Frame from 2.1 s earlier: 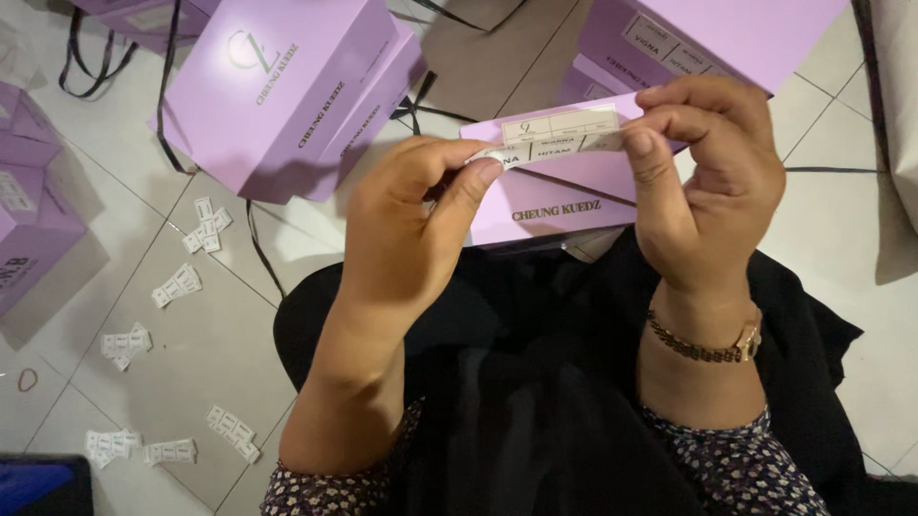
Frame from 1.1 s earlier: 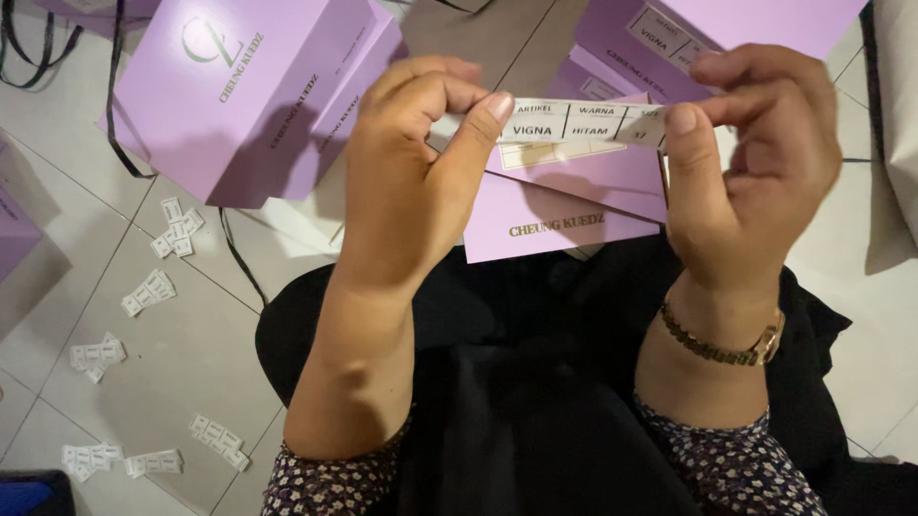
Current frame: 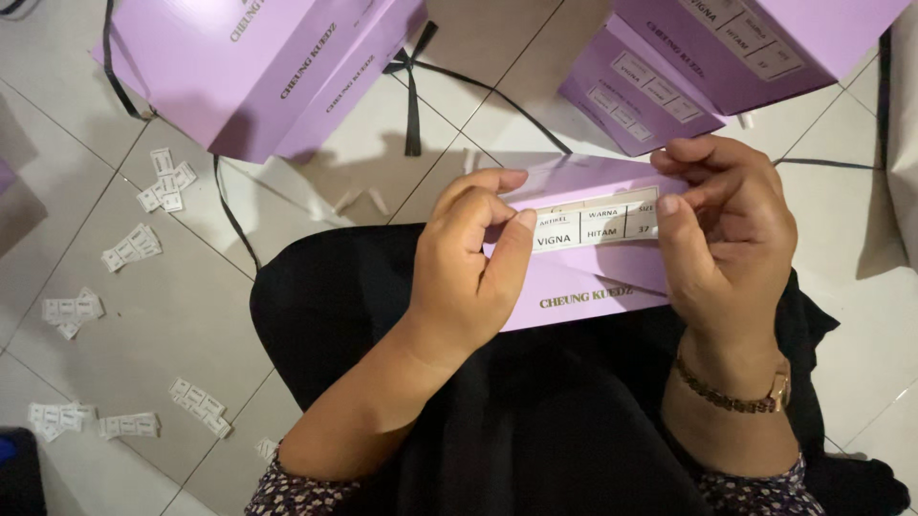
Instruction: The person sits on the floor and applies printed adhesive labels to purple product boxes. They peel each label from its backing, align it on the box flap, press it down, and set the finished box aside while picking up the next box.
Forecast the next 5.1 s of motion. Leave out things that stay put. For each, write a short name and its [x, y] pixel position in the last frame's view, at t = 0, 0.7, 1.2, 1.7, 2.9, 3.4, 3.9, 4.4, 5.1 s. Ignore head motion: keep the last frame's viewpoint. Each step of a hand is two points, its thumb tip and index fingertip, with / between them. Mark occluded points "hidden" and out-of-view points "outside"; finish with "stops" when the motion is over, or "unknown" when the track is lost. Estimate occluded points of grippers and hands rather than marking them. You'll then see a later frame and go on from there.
white VIGNA HITAM 37 label: [592, 225] [588, 248] [582, 251] [582, 248] [589, 251] [586, 250] [588, 248] [585, 251] [586, 259]
left hand: [528, 218]/[515, 229] [527, 250]/[516, 261] [527, 260]/[514, 270] [528, 254]/[510, 263] [529, 260]/[512, 268] [531, 260]/[512, 265] [534, 260]/[516, 262] [532, 261]/[512, 261] [538, 272]/[512, 265]
right hand: [672, 193]/[681, 211] [651, 208]/[663, 220] [641, 211]/[656, 227] [639, 211]/[655, 227] [644, 209]/[659, 224] [642, 207]/[657, 222] [572, 253]/[652, 217] [604, 226]/[708, 173] [607, 243]/[670, 165]

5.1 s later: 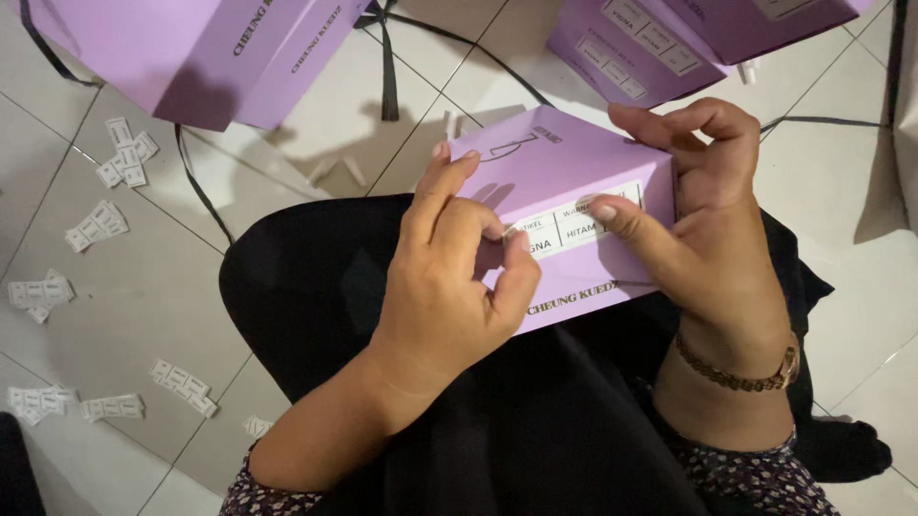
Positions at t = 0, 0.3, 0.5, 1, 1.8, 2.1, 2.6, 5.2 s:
white VIGNA HITAM 37 label: [572, 224] [564, 218] [560, 216] [558, 211] [548, 192] [539, 177] [495, 167] hidden
purple Cheung Kuedz box: [567, 229] [558, 226] [556, 223] [557, 227] [547, 222] [534, 208] [486, 207] outside
stack of purple boxes: [681, 36] [681, 36] [681, 36] [681, 36] [681, 36] [681, 36] [681, 36] outside
left hand: [519, 239]/[490, 232] [538, 239]/[480, 216] [542, 248]/[477, 216] [526, 231]/[479, 176] [484, 216]/[476, 158] [458, 192]/[444, 118] [388, 149]/[432, 101] outside
right hand: [595, 205]/[667, 115] [591, 203]/[654, 123] [585, 202]/[646, 130] [580, 191]/[641, 135] [621, 186]/[638, 147] [615, 213]/[642, 121] [521, 302]/[575, 144] unknown

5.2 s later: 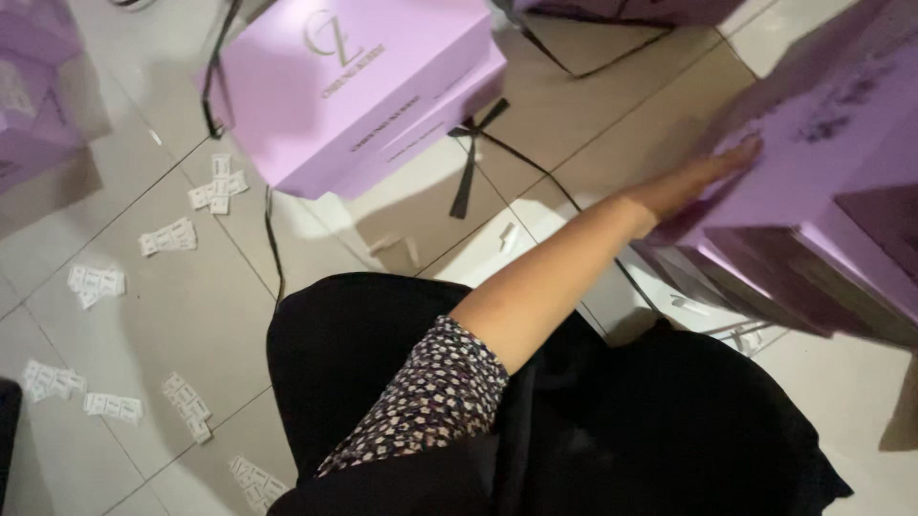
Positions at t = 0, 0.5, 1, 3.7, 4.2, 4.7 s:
purple Cheung Kuedz box: [882, 215] [909, 238] outside hidden hidden hidden
stack of purple boxes: [782, 201] [754, 223] [795, 233] [41, 75] [72, 53] hidden
left hand: [751, 145]/[756, 141] [810, 128]/[779, 116] [754, 187]/[746, 161] [4, 76]/[25, 91] [99, 70]/[151, 35] [215, 237]/[180, 235]

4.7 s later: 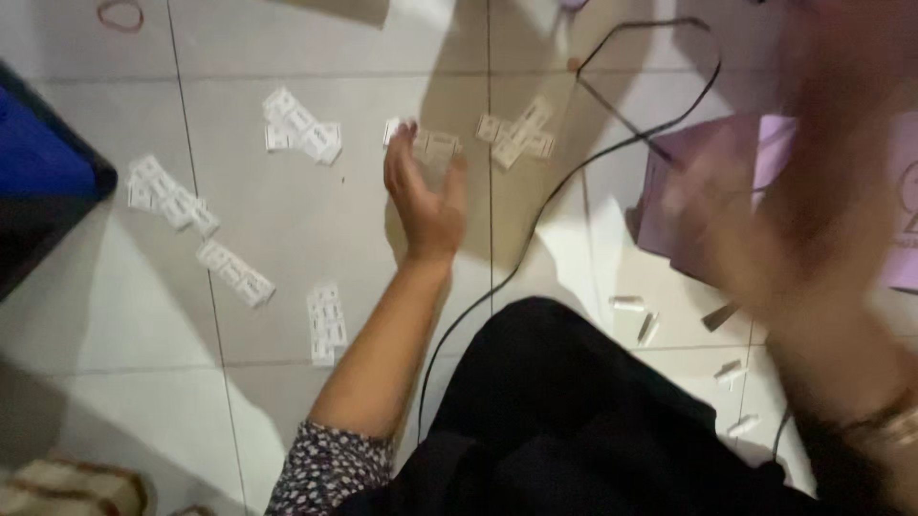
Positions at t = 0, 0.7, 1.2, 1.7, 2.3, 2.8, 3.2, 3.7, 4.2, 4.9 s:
bunch of white labels: [169, 196] [169, 196] [169, 196] [169, 196] [169, 196] [169, 196] [169, 196] [198, 176] [189, 185] [191, 193]
left hand: [451, 160]/[406, 123] [485, 228]/[420, 180] [274, 263]/[149, 275] [308, 269]/[208, 259] [309, 271]/[205, 262] [312, 269]/[220, 255] [316, 281]/[257, 249] [322, 286]/[265, 254] stops
right hand: [602, 263]/[623, 183] [465, 369]/[471, 323] [462, 345]/[476, 318] [417, 333]/[416, 299] [404, 306]/[372, 269] [390, 292]/[379, 262] [185, 213]/[223, 174] [232, 197]/[238, 169] [223, 204]/[223, 169] [219, 203]/[225, 178]

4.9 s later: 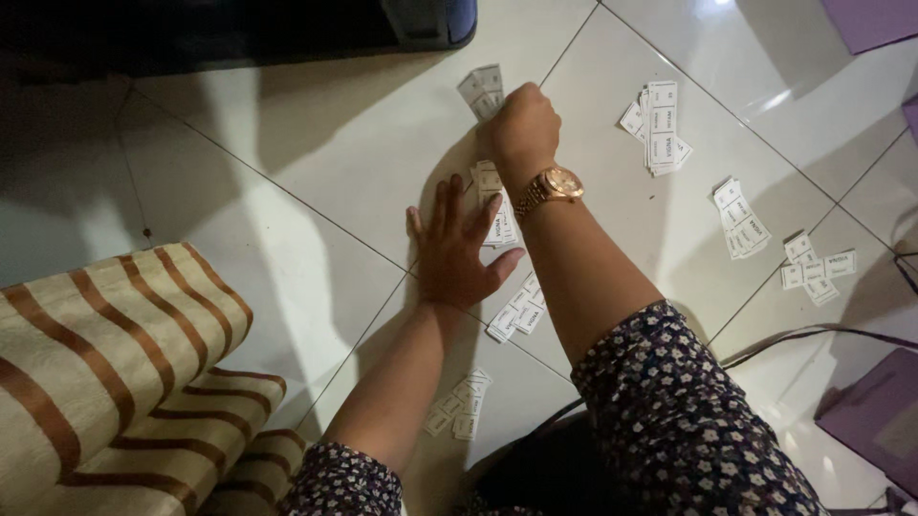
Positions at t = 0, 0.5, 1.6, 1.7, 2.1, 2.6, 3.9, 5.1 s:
bunch of white labels: [485, 95] [507, 104] [758, 505] [748, 505] [692, 454] [679, 407] [664, 400] [672, 413]
single white label: hidden hidden hidden hidden hidden hidden [765, 510] outside
left hand: [518, 255]/[497, 193] [518, 251]/[494, 190] outside outside outside outside outside/[760, 505] outside
right hand: [486, 117]/[511, 101] [527, 115]/[538, 108] outside outside outside outside outside outside

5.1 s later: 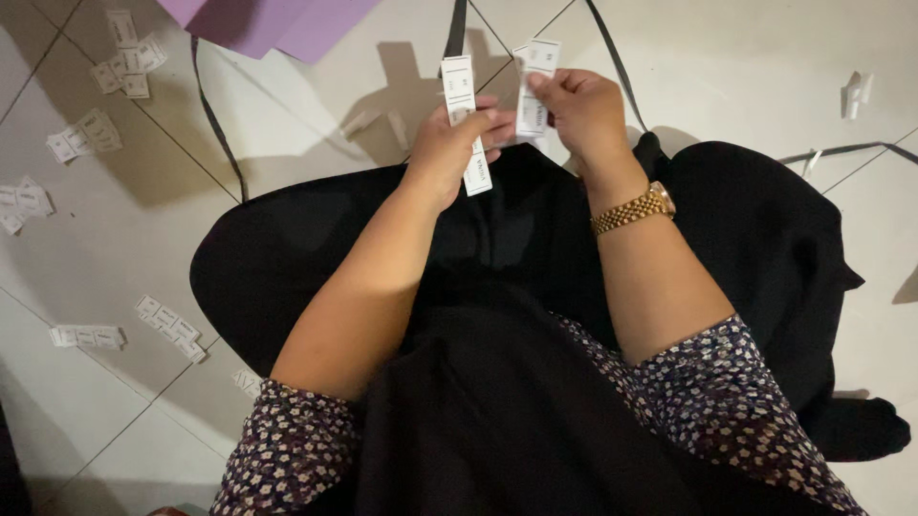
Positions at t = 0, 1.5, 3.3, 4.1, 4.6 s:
bunch of white labels: [465, 123] [472, 108] [196, 419] [175, 454] [175, 454]
left hand: [487, 110]/[495, 98] [489, 105]/[501, 99] [245, 384]/[234, 391] [286, 378]/[235, 375] [251, 356]/[221, 357]
right hand: [529, 73]/[527, 86] [547, 57]/[560, 36] unknown

